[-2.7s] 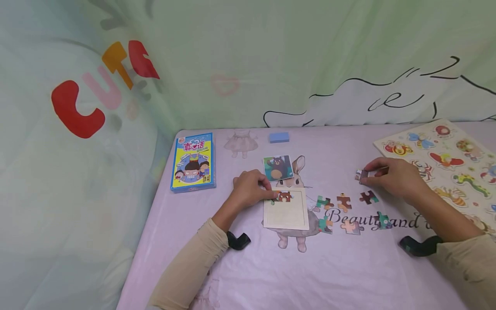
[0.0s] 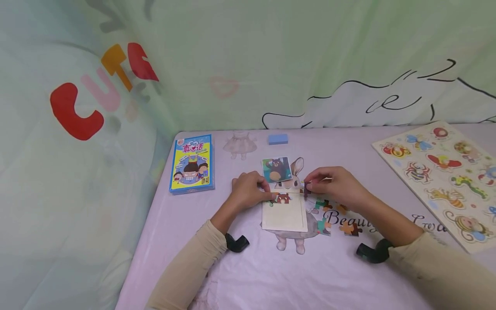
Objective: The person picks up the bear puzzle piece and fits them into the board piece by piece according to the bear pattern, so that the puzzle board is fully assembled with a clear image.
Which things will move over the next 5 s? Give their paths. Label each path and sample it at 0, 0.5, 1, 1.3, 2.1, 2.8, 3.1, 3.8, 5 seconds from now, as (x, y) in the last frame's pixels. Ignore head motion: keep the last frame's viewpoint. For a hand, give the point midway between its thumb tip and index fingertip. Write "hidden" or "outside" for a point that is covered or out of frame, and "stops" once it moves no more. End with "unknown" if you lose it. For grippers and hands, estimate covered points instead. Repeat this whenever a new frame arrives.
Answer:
dark purple corner puzzle piece: (305, 191) (296, 197) stops
left hand: (283, 195) (283, 195) (283, 195) (283, 195) (283, 196) (283, 195) (283, 195) (283, 196) (295, 198)
right hand: (318, 185) (310, 191) (308, 192) (307, 192) stops

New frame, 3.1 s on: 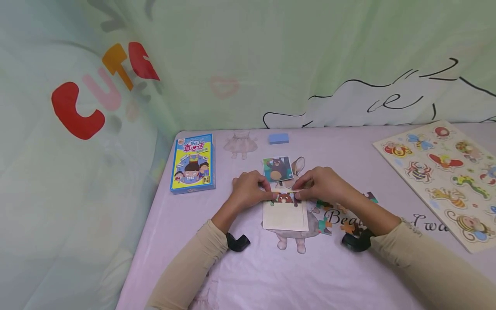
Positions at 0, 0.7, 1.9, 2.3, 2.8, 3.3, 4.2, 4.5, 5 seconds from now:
left hand: (284, 195) (284, 195) (296, 197) (297, 195) (298, 196) (298, 198) (278, 199) stops
right hand: (306, 192) (306, 196) (307, 195) (309, 195) (310, 194) (310, 196) (310, 197) (315, 196) (331, 198)

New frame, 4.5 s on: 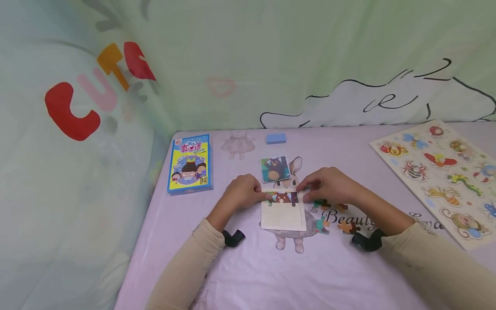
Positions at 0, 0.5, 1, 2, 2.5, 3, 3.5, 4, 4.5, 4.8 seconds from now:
teal and brown edge puzzle piece: (320, 203) (320, 203) (320, 204) (319, 204) (314, 205) (301, 204) (289, 203) (282, 204) (276, 205) (275, 208)
right hand: (312, 195) (328, 198) (330, 202) (327, 204) (324, 206) (312, 203) (302, 199) (296, 201) (292, 202) (291, 205)

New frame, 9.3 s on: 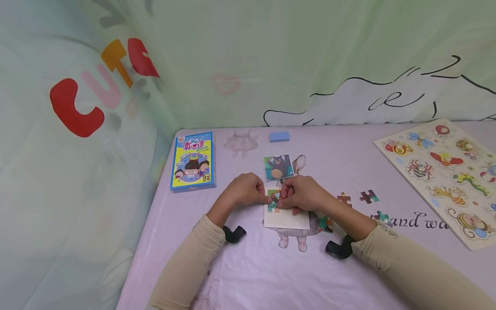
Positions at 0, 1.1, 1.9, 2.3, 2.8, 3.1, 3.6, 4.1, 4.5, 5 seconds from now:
brown bear-body center puzzle piece: (345, 198) (345, 198) (345, 198) (345, 200) (345, 202) (345, 202) (345, 200) (342, 200) (333, 201) (312, 202)
right hand: (292, 202) (297, 199) (343, 194) (353, 195) (353, 200) (353, 200) (354, 199) (352, 198) (342, 194) (323, 195)

